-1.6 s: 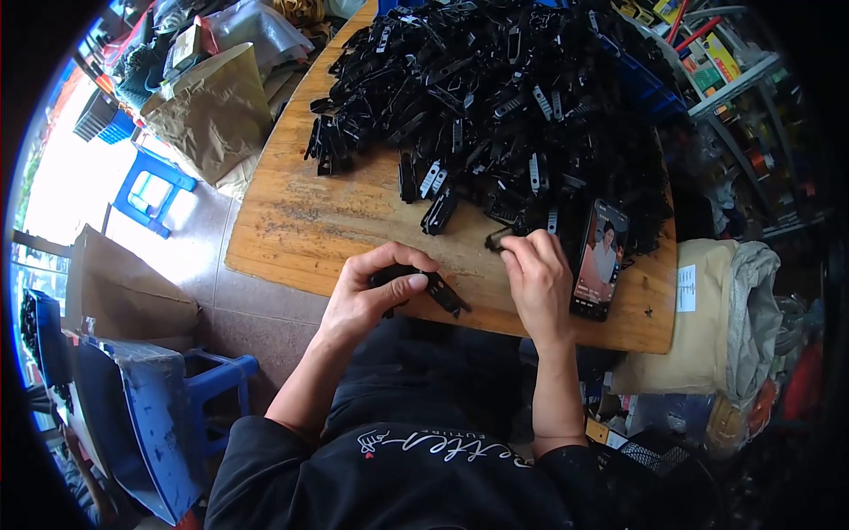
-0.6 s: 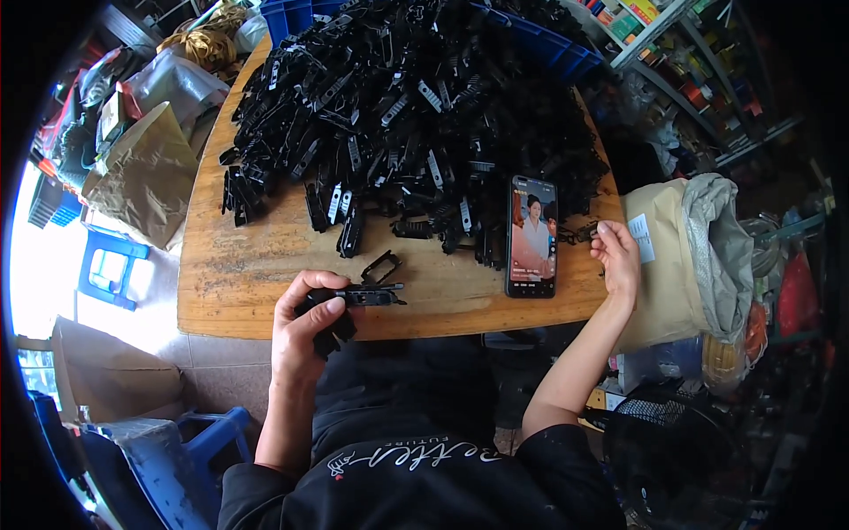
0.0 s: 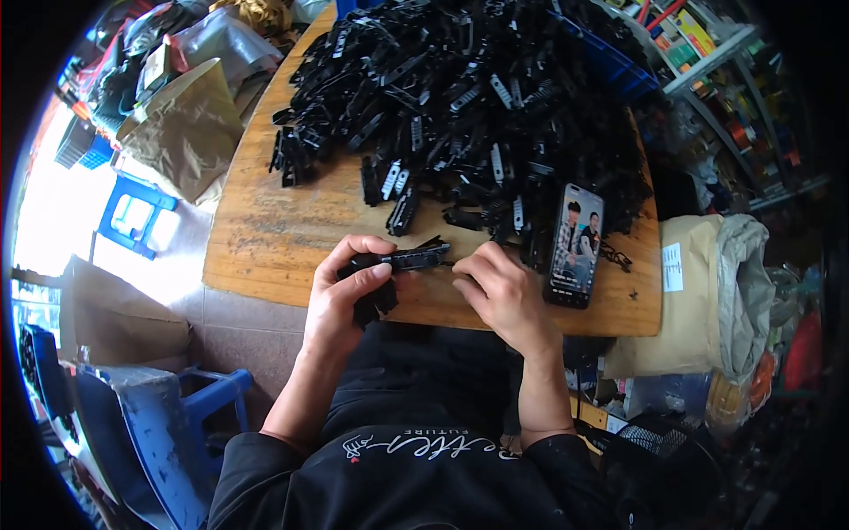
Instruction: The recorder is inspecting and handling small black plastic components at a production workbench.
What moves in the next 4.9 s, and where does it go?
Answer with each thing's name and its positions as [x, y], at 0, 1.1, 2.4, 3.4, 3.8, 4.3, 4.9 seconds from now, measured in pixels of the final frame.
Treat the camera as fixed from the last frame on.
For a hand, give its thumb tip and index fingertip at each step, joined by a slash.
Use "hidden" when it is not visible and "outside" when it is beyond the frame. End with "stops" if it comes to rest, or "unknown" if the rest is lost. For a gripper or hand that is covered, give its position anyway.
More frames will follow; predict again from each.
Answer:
bunch of black plastic parts: [385, 273] [383, 277] [396, 285] [312, 252] outside hidden hidden
long black plastic housing: hidden hidden hidden hidden hidden [289, 153] [355, 250]
left hand: [381, 267]/[381, 250] [398, 282]/[391, 255] [406, 292]/[398, 260] [294, 214]/[313, 206] outside [298, 155]/[285, 129] [351, 260]/[358, 233]
right hand: [469, 279]/[474, 270] [422, 260]/[435, 235] [430, 293]/[436, 262] [568, 251]/[571, 239] [616, 274]/[617, 264] [618, 257]/[626, 247] [608, 270]/[620, 256]

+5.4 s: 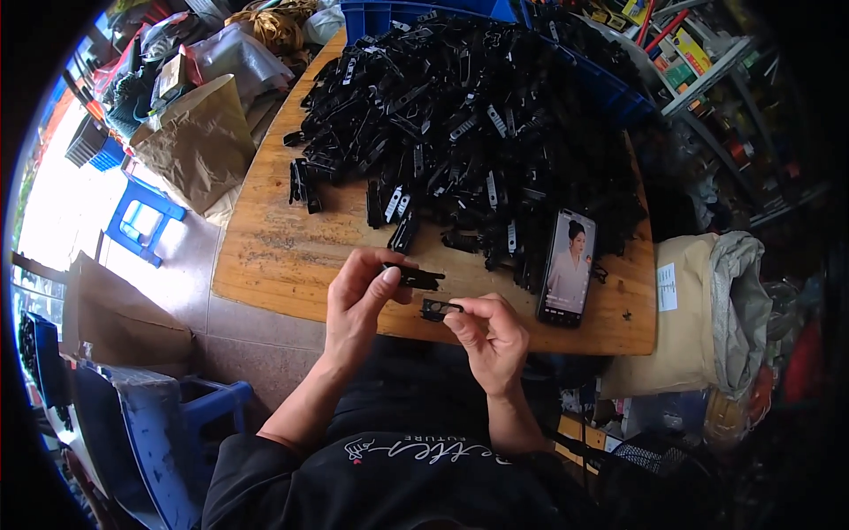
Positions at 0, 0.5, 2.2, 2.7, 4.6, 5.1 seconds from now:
long black plastic housing: [413, 277] [454, 293] [407, 281] [405, 297] [358, 284] [377, 286]
small black clip: [440, 310] [475, 288] hidden hidden hidden hidden
black plastic open frame: [462, 240] [462, 240] [428, 296] [420, 305] hidden hidden
black housing with metal strip: [397, 204] [397, 204] [397, 204] [397, 204] [418, 293] [444, 286]
left hand: [394, 271]/[398, 259] [440, 295]/[451, 276] [412, 294]/[400, 264] [397, 299]/[394, 271] [395, 296]/[401, 272] [413, 298]/[417, 276]
right hand: [450, 317]/[459, 303] [481, 288]/[489, 281] [459, 299]/[448, 302] [432, 302]/[445, 290] [589, 279]/[599, 261] [608, 276]/[610, 268]

